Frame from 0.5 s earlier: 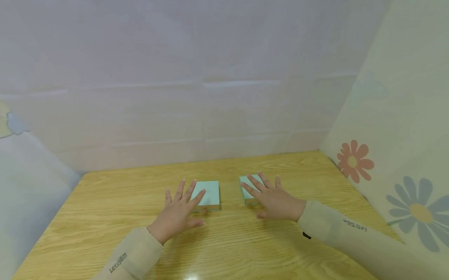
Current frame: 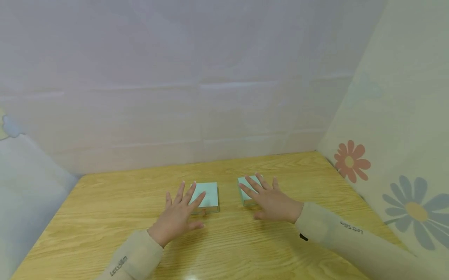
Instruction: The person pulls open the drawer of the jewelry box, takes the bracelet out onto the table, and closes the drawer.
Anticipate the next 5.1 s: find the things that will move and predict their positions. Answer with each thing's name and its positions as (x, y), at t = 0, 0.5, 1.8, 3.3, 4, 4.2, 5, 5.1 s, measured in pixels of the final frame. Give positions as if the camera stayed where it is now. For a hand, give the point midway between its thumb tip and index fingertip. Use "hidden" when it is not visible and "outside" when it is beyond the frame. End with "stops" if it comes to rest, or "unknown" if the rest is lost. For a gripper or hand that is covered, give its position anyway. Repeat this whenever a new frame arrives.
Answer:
right hand: (251, 202) (251, 202) (239, 203) (225, 217) (217, 223) (216, 223) (206, 219) (205, 219)

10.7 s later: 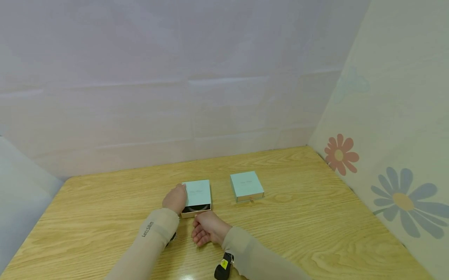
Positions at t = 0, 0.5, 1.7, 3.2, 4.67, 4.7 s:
right hand: (198, 224) (198, 225) (198, 227) (197, 230) (197, 233) (197, 234)

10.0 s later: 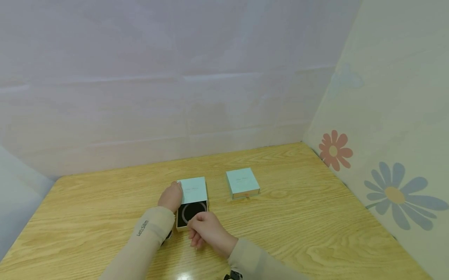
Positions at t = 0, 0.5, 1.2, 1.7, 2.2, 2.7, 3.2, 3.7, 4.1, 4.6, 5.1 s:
pale pink bangle bracelet: (194, 212) (194, 212) (194, 212) (194, 212) (194, 211) (194, 211) (193, 210) (192, 208) (192, 206) (196, 205) (200, 204)

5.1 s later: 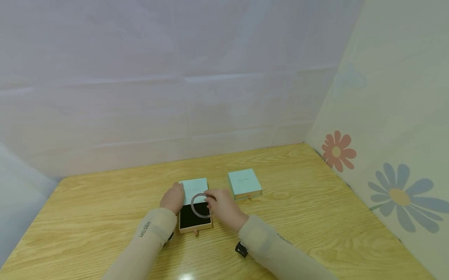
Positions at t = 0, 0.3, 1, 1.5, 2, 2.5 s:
pale pink bangle bracelet: (202, 205) (206, 205) (213, 202) (219, 200) (223, 199) (227, 197)
right hand: (207, 198) (214, 196) (223, 194) (229, 192) (233, 192) (238, 189)

